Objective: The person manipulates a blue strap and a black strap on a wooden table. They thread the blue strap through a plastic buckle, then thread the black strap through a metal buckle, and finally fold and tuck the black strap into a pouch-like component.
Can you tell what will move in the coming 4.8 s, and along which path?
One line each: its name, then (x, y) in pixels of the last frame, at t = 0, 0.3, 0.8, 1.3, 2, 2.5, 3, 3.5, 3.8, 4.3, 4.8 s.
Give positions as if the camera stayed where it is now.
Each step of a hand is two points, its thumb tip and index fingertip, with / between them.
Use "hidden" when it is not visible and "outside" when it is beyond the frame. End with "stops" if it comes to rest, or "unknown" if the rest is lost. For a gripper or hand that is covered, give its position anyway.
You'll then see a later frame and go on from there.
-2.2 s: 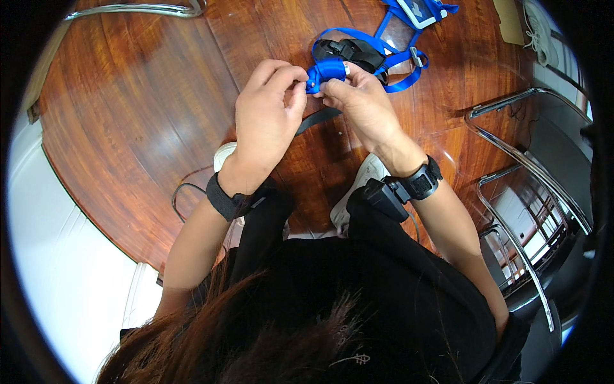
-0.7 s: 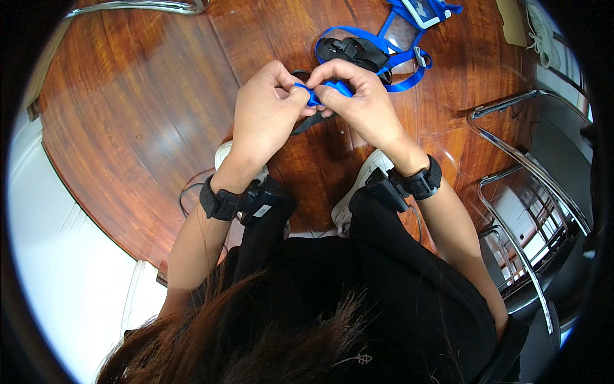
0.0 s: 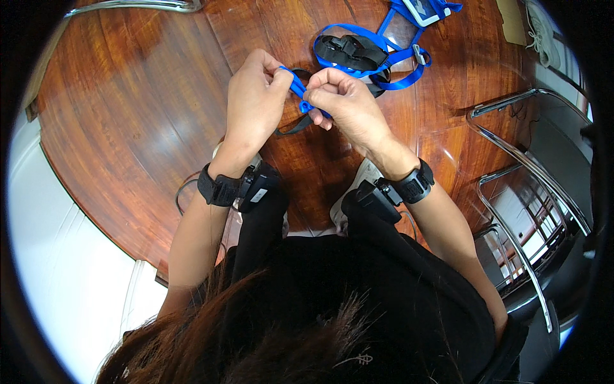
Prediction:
bundled blue strap: (303, 96) (302, 99) (317, 95) (310, 92) (293, 88) (311, 67) (299, 94) (316, 84) (322, 84) (321, 84) (316, 87)
left hand: (284, 69)/(279, 72) (275, 65)/(269, 68) (287, 70)/(299, 78) (268, 45)/(284, 41) (252, 29)/(265, 25) (286, 41)/(296, 18) (262, 42)/(275, 30) (266, 50)/(255, 30) (320, 95)/(304, 76) (317, 98)/(307, 86) (316, 103)/(306, 89)
right hand: (305, 93)/(308, 91) (304, 91)/(304, 89) (322, 73)/(305, 92) (315, 78)/(296, 91) (293, 89)/(281, 104) (306, 93)/(304, 80) (296, 115)/(298, 104) (316, 100)/(330, 81) (323, 95)/(342, 85) (330, 96)/(337, 83) (325, 100)/(327, 84)

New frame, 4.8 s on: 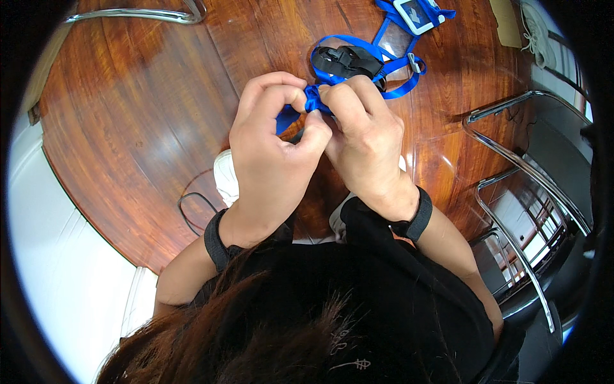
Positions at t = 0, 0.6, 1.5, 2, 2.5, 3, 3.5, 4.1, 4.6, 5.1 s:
bundled blue strap: (313, 99) (314, 86) (319, 70) (311, 73) (300, 81) (300, 93) (288, 95) (289, 102) (302, 74) (291, 65)
left hand: (312, 114)/(303, 101) (309, 102)/(300, 86) (305, 89)/(303, 80) (303, 92)/(300, 82) (286, 81)/(293, 82) (289, 92)/(287, 92) (277, 73)/(289, 82) (250, 76)/(250, 83) (305, 90)/(313, 71) (297, 86)/(300, 79)
right hand: (322, 111)/(323, 96) (322, 113)/(331, 86) (340, 77)/(336, 75) (323, 79)/(318, 66) (323, 78)/(309, 87) (322, 89)/(303, 88) (299, 83)/(299, 113) (299, 116)/(298, 109) (319, 94)/(311, 97) (329, 89)/(329, 92)

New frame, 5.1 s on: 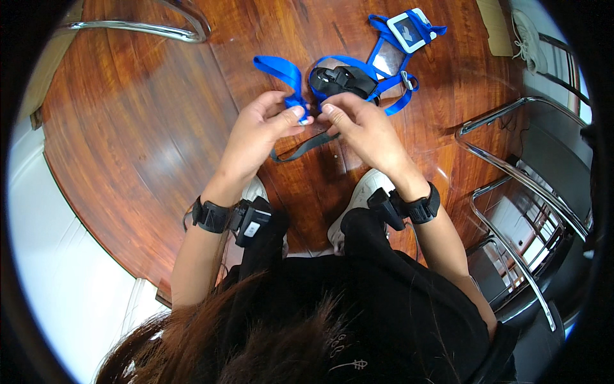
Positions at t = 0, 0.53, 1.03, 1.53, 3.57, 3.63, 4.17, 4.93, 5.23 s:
bundled blue strap: (292, 89) (252, 73) stops
black lanyard strap with buckle: (342, 83) (349, 78) (353, 89) (331, 101) (296, 128) (296, 129) (300, 106) (306, 108) (300, 109)
left hand: (296, 106)/(299, 99) (242, 92)/(236, 88) (317, 95)/(322, 73) (313, 90)/(323, 81) (240, 75)/(254, 73) (243, 75)/(259, 72) (219, 65)/(251, 74) (197, 72)/(235, 107) (196, 72)/(236, 104)
right hand: (326, 108)/(326, 111) (368, 92)/(374, 73) (359, 99)/(350, 87) (324, 121)/(317, 111) (309, 142)/(310, 124) (310, 139)/(310, 121) (298, 155)/(295, 139) (293, 155)/(282, 141) (298, 153)/(291, 139)

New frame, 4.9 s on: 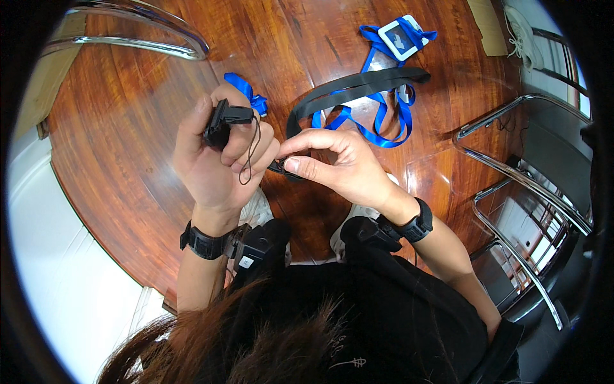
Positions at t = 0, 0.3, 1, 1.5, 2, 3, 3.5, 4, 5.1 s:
black lanyard strap with buckle: (293, 125) (288, 126) (291, 116) (292, 116) (290, 121) (307, 110) (300, 124) (303, 125) (309, 126)
left hand: (196, 94)/(231, 126) (194, 94)/(231, 123) (248, 109)/(269, 116) (282, 114)/(296, 80) (304, 136)/(289, 83) (310, 122)/(318, 120) (292, 112)/(315, 112) (298, 109)/(320, 106) (306, 120)/(320, 121)
right hand: (288, 167)/(278, 154) (292, 165)/(286, 152) (311, 129)/(314, 114) (315, 120)/(316, 108) (308, 130)/(307, 110) (324, 112)/(325, 100) (309, 138)/(309, 122) (320, 129)/(315, 114) (323, 107)/(317, 111)

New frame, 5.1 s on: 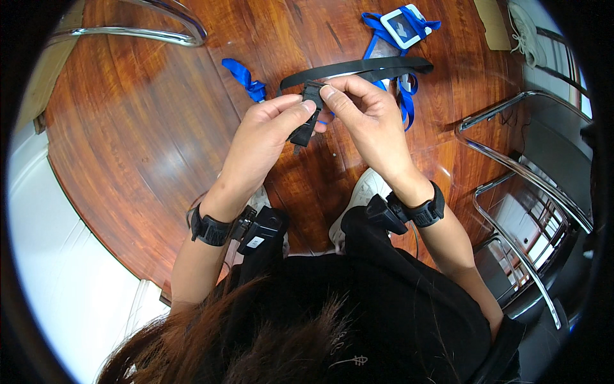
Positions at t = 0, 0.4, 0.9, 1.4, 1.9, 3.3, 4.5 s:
black lanyard strap with buckle: (310, 111) (310, 114) (292, 108) (300, 105) (317, 97) (303, 77) (312, 94)
left hand: (307, 105)/(321, 107) (311, 101)/(314, 101) (280, 84)/(285, 82) (289, 87)/(292, 90) (241, 74)/(244, 78) (252, 74)/(256, 75) (287, 86)/(309, 82)
right hand: (325, 91)/(318, 96) (324, 96)/(322, 96) (297, 132)/(300, 118) (299, 124)/(295, 119) (397, 111)/(376, 117) (432, 56)/(432, 38) (313, 107)/(307, 112)

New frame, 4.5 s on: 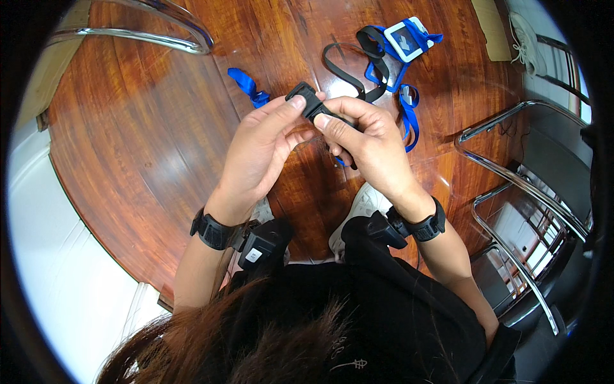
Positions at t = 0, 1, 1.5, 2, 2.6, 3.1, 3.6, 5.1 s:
black lanyard strap with buckle: (317, 108) (289, 128) (290, 121) (288, 131) (254, 125) (315, 121) (313, 143) (290, 58)
left hand: (292, 99)/(314, 95) (243, 76)/(265, 73) (244, 78)/(265, 73) (249, 81)/(271, 80) (109, 108)/(118, 99) (253, 103)/(273, 114) (318, 136)/(323, 150) (129, 94)/(142, 80)
right hand: (318, 121)/(312, 125) (306, 158)/(307, 154) (308, 132)/(307, 130) (295, 148)/(300, 150) (374, 155)/(382, 155) (355, 136)/(368, 139) (342, 137)/(335, 136) (445, 72)/(439, 72)

